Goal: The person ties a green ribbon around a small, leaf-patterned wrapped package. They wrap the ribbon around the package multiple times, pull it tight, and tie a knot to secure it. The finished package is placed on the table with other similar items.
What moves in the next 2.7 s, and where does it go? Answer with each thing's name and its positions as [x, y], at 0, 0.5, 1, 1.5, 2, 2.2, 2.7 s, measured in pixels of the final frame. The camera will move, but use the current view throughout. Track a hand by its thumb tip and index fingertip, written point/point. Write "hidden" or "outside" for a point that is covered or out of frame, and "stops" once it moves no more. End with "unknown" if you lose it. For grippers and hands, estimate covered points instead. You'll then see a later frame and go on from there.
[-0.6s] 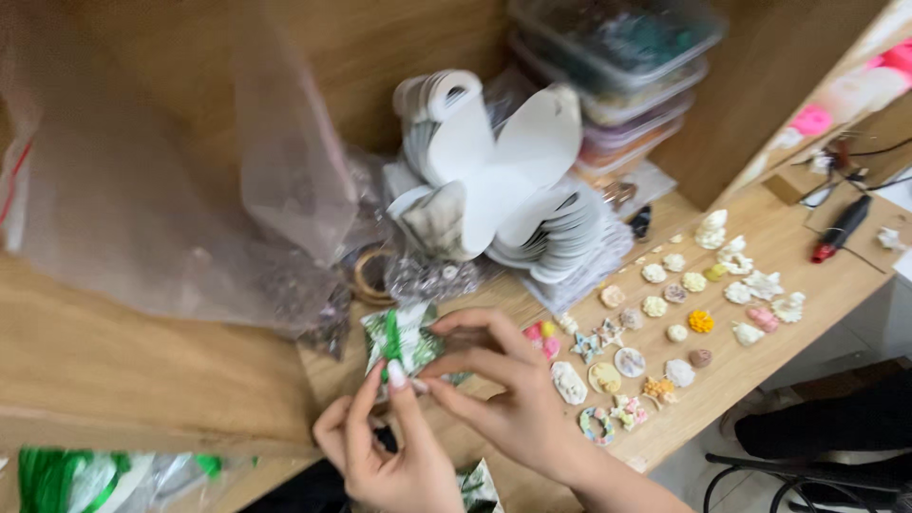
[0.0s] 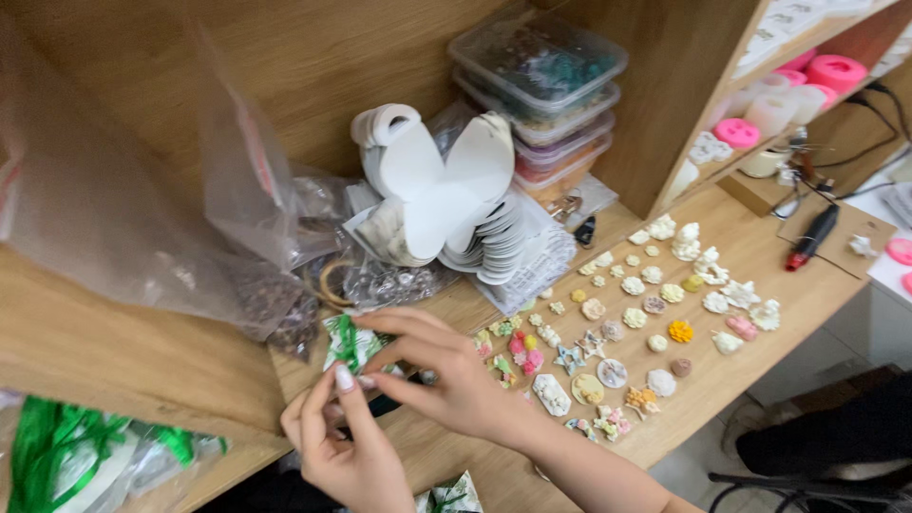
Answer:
small leaf-patterned package: [353, 346] [369, 370] [381, 373] [370, 361] [363, 354] stops
green ribbon: [345, 343] [356, 361] [368, 362] [358, 353] stops
left hand: [349, 378]/[338, 368] [364, 393]/[358, 394] [382, 386]/[372, 395] [353, 396]/[358, 385] [373, 381]/[362, 374] [360, 397]/[352, 379] [365, 384]/[352, 373]
right hand: [373, 387]/[375, 369] [390, 403]/[388, 383] [414, 402]/[409, 385] [398, 372]/[393, 360] [389, 376]/[379, 362] [385, 382]/[375, 367] [373, 381]/[366, 362]

